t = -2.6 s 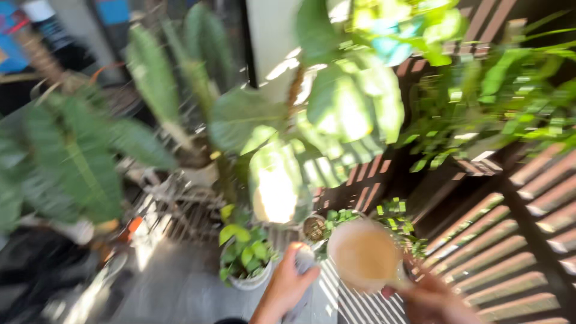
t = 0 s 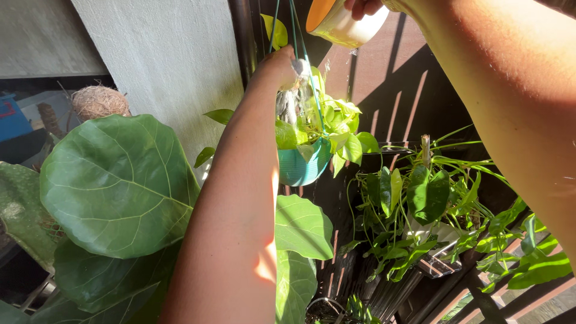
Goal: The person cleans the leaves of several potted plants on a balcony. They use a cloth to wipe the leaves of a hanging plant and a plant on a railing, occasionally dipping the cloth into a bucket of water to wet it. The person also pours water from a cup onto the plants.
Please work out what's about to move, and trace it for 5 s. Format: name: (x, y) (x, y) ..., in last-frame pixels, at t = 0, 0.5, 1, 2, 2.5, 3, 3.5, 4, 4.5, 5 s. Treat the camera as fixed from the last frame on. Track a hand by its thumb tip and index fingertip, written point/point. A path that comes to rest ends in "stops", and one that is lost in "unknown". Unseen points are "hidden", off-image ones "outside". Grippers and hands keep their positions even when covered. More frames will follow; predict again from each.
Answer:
white and orange water dipper: hidden hidden (332, 6) outside outside hidden hidden hidden hidden hidden
grey cloth: (297, 74) (298, 73) (304, 72) hidden hidden hidden (293, 48) (286, 27) (291, 32) (323, 30)

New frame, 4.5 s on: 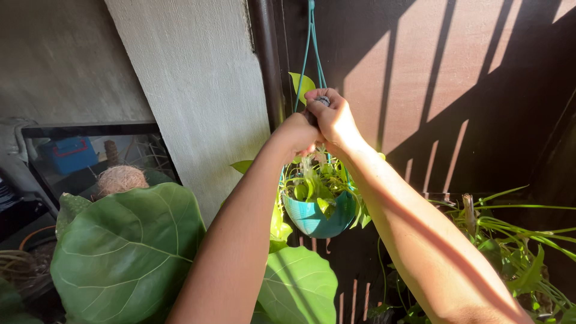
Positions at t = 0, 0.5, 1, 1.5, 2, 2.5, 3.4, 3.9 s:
grey cloth: (317, 108) (345, 109) (382, 111) (434, 285) (417, 281) (472, 205) (396, 184) (374, 186)
left hand: (326, 135)/(326, 129) (315, 128)/(314, 128) (394, 123)/(391, 128) (434, 303)/(421, 272) (378, 211)/(342, 188) (313, 184)/(323, 165) (315, 192)/(328, 171) (309, 193)/(322, 169)
right hand: (309, 101)/(309, 97) (320, 83)/(316, 89) (400, 88)/(387, 102) (434, 286)/(424, 287) (464, 258)/(435, 243) (516, 199)/(484, 174) (414, 178)/(390, 174) (384, 192)/(363, 176)

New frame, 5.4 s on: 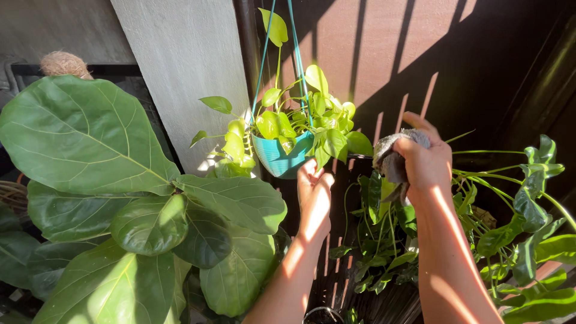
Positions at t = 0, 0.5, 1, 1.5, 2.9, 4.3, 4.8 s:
grey cloth: (398, 155) (365, 138) (324, 127) (339, 128) (323, 123) (306, 122) (305, 133)
left hand: (327, 174)/(317, 160) (313, 123)/(322, 125) (306, 127)/(319, 128) (304, 129)/(320, 123) (300, 128)/(312, 126) (294, 146)/(302, 151) (295, 140)/(306, 143)
right hand: (399, 142)/(402, 130) (360, 143)/(363, 132) (340, 142)/(329, 123) (346, 149)/(337, 126) (339, 152)/(327, 128) (320, 139)/(309, 123) (312, 140)/(302, 130)

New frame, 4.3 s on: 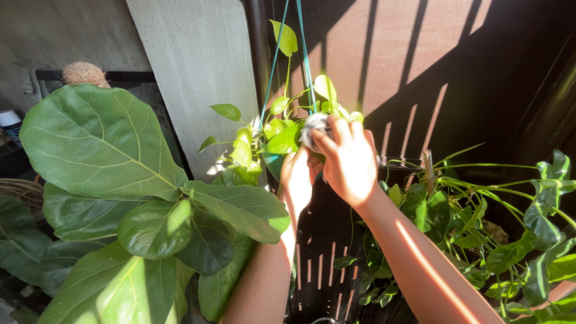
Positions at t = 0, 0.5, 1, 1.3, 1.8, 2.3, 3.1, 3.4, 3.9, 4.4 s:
grey cloth: (316, 131) (314, 141) (356, 121) (400, 127) (387, 144) (344, 112) (339, 115) (403, 136) (395, 163) (395, 142)
left hand: (303, 153)/(311, 158) (304, 148)/(315, 151) (300, 156)/(308, 160) (323, 122)/(310, 115) (326, 106)/(324, 102) (322, 113)/(318, 104) (296, 107)/(312, 106) (338, 146)/(341, 144) (347, 139)/(357, 134) (334, 135)/(350, 128)
right hand: (329, 147)/(319, 131) (322, 148)/(311, 139) (365, 135)/(360, 115) (412, 108)/(404, 103) (389, 125)/(381, 118) (342, 119)/(339, 110) (348, 121)/(339, 111) (407, 119)/(405, 111) (385, 179)/(388, 159) (382, 153)/(388, 129)

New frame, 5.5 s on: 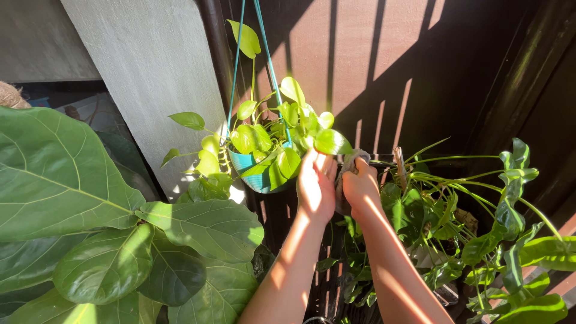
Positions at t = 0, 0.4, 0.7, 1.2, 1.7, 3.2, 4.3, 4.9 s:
grey cloth: (351, 169) (392, 162) (387, 156) (297, 115) (220, 129) (209, 171) (244, 88) (292, 87)
left hand: (312, 154)/(323, 146) (208, 121)/(221, 111) (152, 117)/(158, 116) (216, 127)/(239, 125) (187, 133)/(225, 127) (166, 170)/(198, 160) (176, 111)/(170, 109) (240, 23)/(235, 24)
right hand: (347, 173)/(349, 156) (390, 162)/(399, 140) (371, 154)/(380, 122) (291, 132)/(286, 108) (246, 151)/(222, 134) (239, 185)/(205, 171) (239, 91)/(233, 70) (290, 66)/(287, 45)

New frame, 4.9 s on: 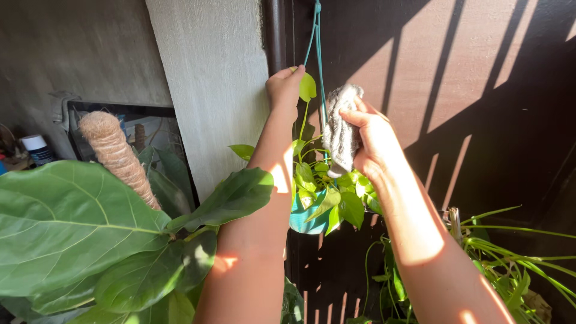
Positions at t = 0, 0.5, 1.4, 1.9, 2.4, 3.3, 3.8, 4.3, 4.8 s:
grey cloth: (342, 128) (278, 109) (276, 109) (350, 79) (402, 128) (312, 103) (317, 103) (320, 121) (300, 136)
left hand: (300, 65)/(295, 65) (252, 104)/(262, 105) (246, 113)/(270, 115) (250, 124)/(245, 124) (325, 126)/(320, 117) (291, 135)/(298, 112) (288, 129)/(299, 111) (285, 120)/(290, 112) (291, 108)/(308, 107)
right hand: (343, 109)/(342, 89) (280, 128)/(276, 110) (279, 129)/(274, 108) (349, 98)/(351, 83) (399, 113)/(406, 103) (316, 131)/(311, 111) (321, 123)/(318, 111) (326, 144)/(318, 138) (319, 150)/(307, 145)

